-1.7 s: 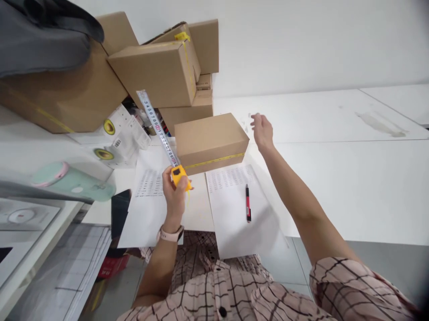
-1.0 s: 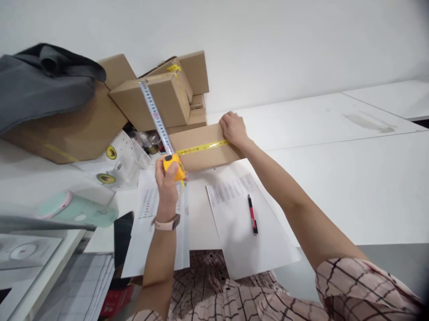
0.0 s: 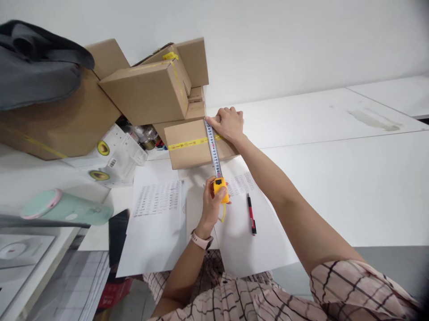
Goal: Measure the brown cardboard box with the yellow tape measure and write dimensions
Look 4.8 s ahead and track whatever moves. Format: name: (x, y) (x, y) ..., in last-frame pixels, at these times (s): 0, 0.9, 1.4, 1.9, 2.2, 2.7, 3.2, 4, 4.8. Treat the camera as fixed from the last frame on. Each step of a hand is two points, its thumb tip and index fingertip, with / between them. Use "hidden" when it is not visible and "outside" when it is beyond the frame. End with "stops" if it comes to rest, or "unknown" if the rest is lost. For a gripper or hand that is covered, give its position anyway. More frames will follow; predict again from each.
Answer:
brown cardboard box with yellow tape stripe: (200, 143) (206, 152) stops
yellow tape measure: (221, 190) (203, 249) (228, 261) (173, 212) (173, 209) (167, 209) stops
red and black pen: (251, 214) (251, 214) (248, 206) (251, 206) (254, 217) (232, 199) (235, 196) stops
left hand: (225, 186)/(220, 179) (210, 261)/(204, 230) (240, 281)/(224, 230) (182, 218)/(166, 198) (179, 210)/(173, 196) (225, 227)/(224, 212) (225, 227)/(223, 213) unknown
right hand: (207, 116)/(217, 120) (224, 158)/(224, 152) (241, 210)/(246, 228) (249, 205)/(249, 200) (251, 204)/(243, 201) (214, 195)/(218, 195) (219, 197)/(226, 201) stops

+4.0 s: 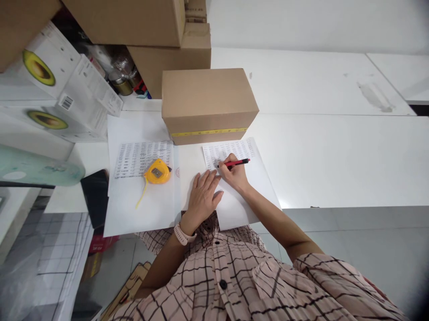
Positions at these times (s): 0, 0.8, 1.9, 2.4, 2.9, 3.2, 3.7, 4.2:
yellow tape measure: (158, 172) (158, 172) (158, 172) (158, 172) (158, 169) (162, 169) (218, 204) (160, 125)
red and black pen: (235, 162) (237, 162) (237, 162) (240, 161) (250, 182) (249, 181) (270, 190) (270, 190)
right hand: (220, 163)/(226, 167) (221, 162)/(227, 167) (223, 162)/(228, 166) (225, 160)/(230, 165) (260, 179)/(247, 171) (257, 175)/(247, 169) (239, 193)/(230, 192) (285, 76)/(275, 101)

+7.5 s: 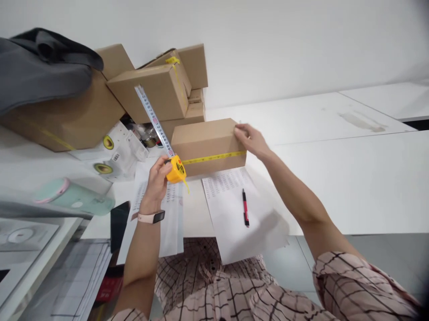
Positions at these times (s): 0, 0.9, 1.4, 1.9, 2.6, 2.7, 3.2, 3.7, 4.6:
brown cardboard box with yellow tape stripe: (208, 148) (226, 148) (224, 150) (226, 151) (213, 154) (212, 152) (209, 152) (222, 149) (223, 148)
yellow tape measure: (176, 169) (235, 203) (237, 206) (235, 216) (190, 189) (189, 189) (192, 193) (191, 182) (208, 207)
left hand: (172, 164)/(173, 158) (238, 197)/(237, 192) (240, 200)/(239, 196) (238, 213)/(235, 198) (189, 185)/(185, 180) (188, 186)/(184, 181) (194, 189)/(189, 185) (193, 179)/(190, 173) (209, 220)/(217, 184)
right hand: (235, 128)/(234, 128) (244, 118)/(241, 124) (236, 129)/(225, 124) (239, 126)/(232, 120) (228, 145)/(230, 139) (225, 145)/(228, 139) (228, 154)/(232, 148) (237, 158)/(241, 154) (238, 199)/(235, 210)

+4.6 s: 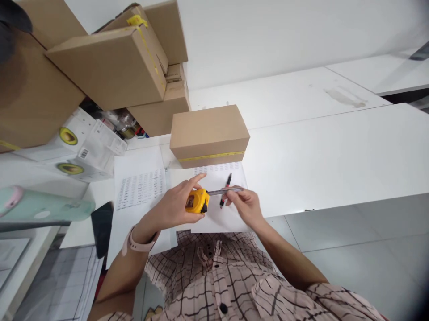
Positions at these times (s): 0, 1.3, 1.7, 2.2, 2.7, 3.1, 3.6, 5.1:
yellow tape measure: (198, 202) (190, 127) stops
red and black pen: (226, 190) (229, 194) (221, 190) (215, 173) (215, 173) (215, 166) stops
left hand: (200, 215)/(205, 175) (219, 215)/(211, 192) (231, 214)/(219, 191) (229, 215)/(218, 193) (223, 208)/(217, 190) (224, 200)/(217, 184) stops
right hand: (229, 190)/(227, 201) (235, 194)/(229, 193) (227, 199)/(228, 196) (218, 169)/(217, 173) (207, 173)/(211, 172) (209, 169)/(214, 172) stops

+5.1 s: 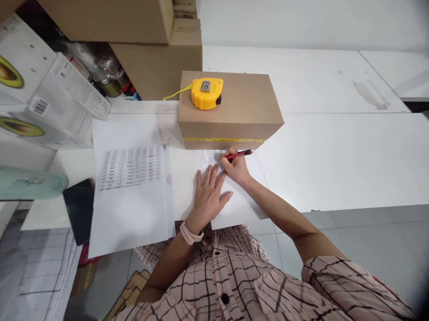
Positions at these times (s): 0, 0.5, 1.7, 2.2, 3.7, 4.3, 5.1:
red and black pen: (237, 155) (236, 154) (238, 154) (245, 162) (239, 155) stops

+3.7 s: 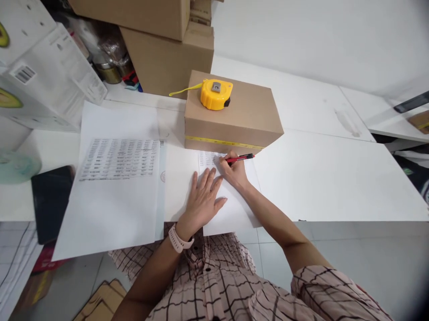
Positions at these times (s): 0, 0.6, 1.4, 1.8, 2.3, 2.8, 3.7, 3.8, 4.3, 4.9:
brown cardboard box with yellow tape stripe: (232, 113) (232, 113) (232, 113) (232, 113) (232, 113) (232, 113) (238, 126) (238, 126) (248, 126) (248, 126)
yellow tape measure: (217, 94) (217, 94) (217, 94) (217, 94) (217, 94) (215, 91) (213, 104) (213, 105) (215, 106) (231, 140)
red and black pen: (238, 159) (237, 158) (237, 159) (236, 158) (247, 186) stops
right hand: (221, 158)/(226, 163) (220, 158)/(225, 163) (220, 158)/(225, 163) (221, 157)/(226, 162) (254, 178)/(247, 170) (258, 179)/(253, 169) (283, 140)/(269, 131) (283, 142)/(269, 133) (309, 143)/(298, 134) (303, 122)/(272, 115)

